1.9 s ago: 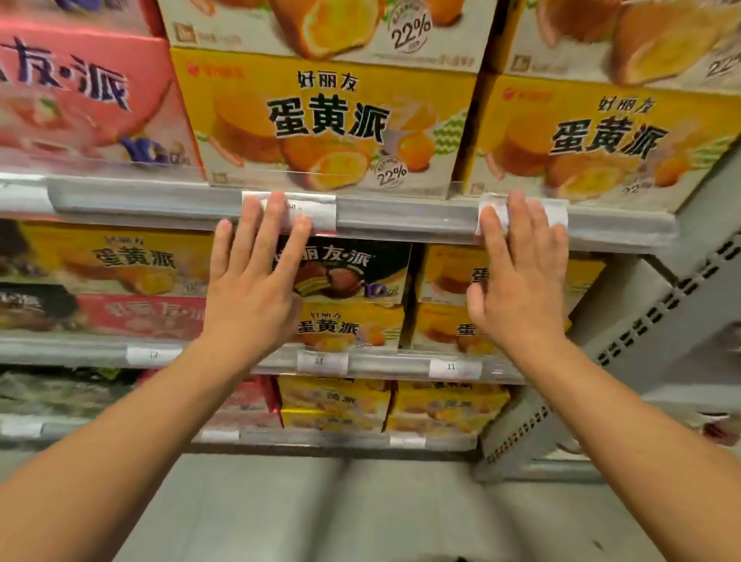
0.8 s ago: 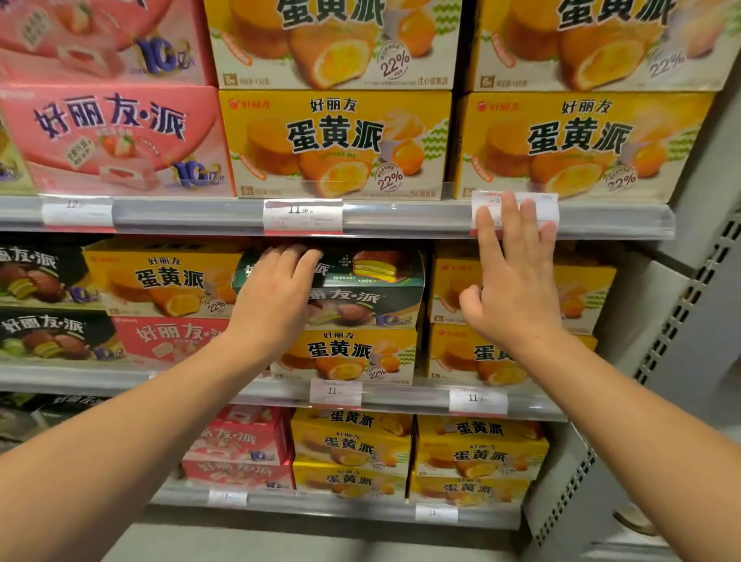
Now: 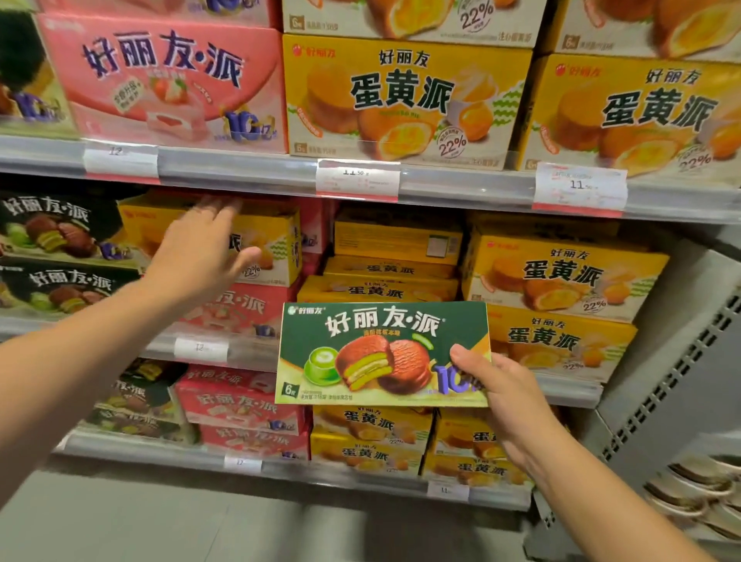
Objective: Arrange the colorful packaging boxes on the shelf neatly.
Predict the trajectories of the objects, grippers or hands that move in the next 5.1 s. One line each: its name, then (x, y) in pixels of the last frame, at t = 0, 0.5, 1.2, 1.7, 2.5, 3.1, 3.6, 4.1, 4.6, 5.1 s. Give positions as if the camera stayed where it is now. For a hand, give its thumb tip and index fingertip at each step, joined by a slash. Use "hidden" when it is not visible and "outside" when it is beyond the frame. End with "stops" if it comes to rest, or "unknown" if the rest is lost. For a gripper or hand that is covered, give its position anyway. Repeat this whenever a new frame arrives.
green matcha pie box: (383, 353) (375, 388) (412, 398) (398, 390) outside outside outside outside outside outside
yellow custard pie box: (211, 241) (212, 242) (368, 258) (386, 258) (379, 268) stops
left hand: (263, 251)/(231, 204) (260, 232)/(257, 220) (411, 253)/(408, 249) (408, 249)/(398, 221) outside outside outside outside outside outside
right hand: (447, 355)/(440, 353) (443, 391)/(433, 384) (481, 407)/(467, 398) (459, 394)/(452, 389) (137, 191)/(175, 247) outside outside outside outside outside

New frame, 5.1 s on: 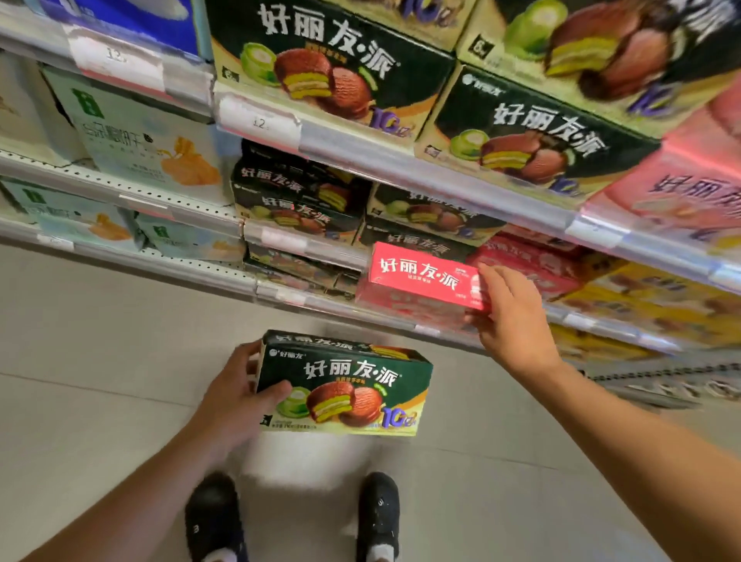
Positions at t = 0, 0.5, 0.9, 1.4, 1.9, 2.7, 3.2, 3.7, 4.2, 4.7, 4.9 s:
green matcha pie box: (343, 387) (486, 406) (477, 391) (475, 367) (480, 383) (347, 373) (269, 197) (269, 170) (276, 178) (288, 179) (286, 178)
pink strawberry pie box: (424, 284) (552, 269) (539, 254) (537, 250) (540, 246) (546, 256) stops
left hand: (289, 389)/(270, 349) (430, 413)/(415, 376) (431, 400)/(403, 367) (422, 380)/(409, 347) (426, 394)/(414, 361) (299, 384)/(272, 330) (215, 214)/(197, 167) (228, 157)/(216, 147) (245, 183)/(233, 176) (248, 170)/(236, 182) (247, 169)/(241, 177)
right hand: (471, 321)/(480, 269) (611, 300)/(620, 269) (593, 269)/(598, 265) (590, 263)/(599, 281) (583, 259)/(595, 279) (368, 373)/(352, 327) (296, 224)/(302, 181) (305, 190)/(318, 177) (308, 179)/(315, 167) (345, 193)/(338, 193) (342, 190)/(339, 196)

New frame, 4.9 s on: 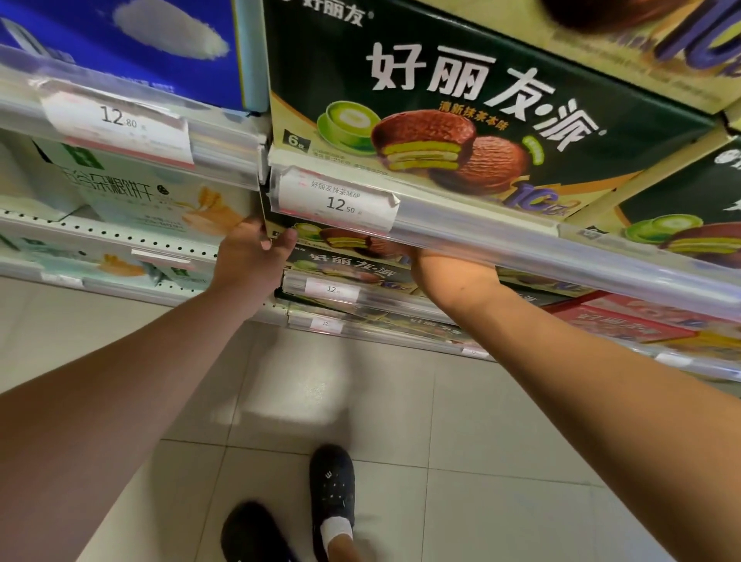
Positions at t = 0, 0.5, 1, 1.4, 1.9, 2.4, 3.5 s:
green matcha pie box: (538, 283) (538, 283) (538, 283) (533, 260) (534, 253) (529, 256) (523, 260)
left hand: (291, 225)/(283, 234) (291, 259)/(270, 247) (486, 309)/(476, 258) (484, 283)/(454, 245) (477, 277)/(451, 263) (449, 272)/(436, 270) (441, 270)/(440, 283)
right hand: (416, 248)/(410, 253) (425, 332)/(416, 280) (558, 324)/(565, 321) (556, 308)/(569, 295) (564, 298)/(566, 286) (562, 292)/(558, 294) (567, 298)/(559, 296)

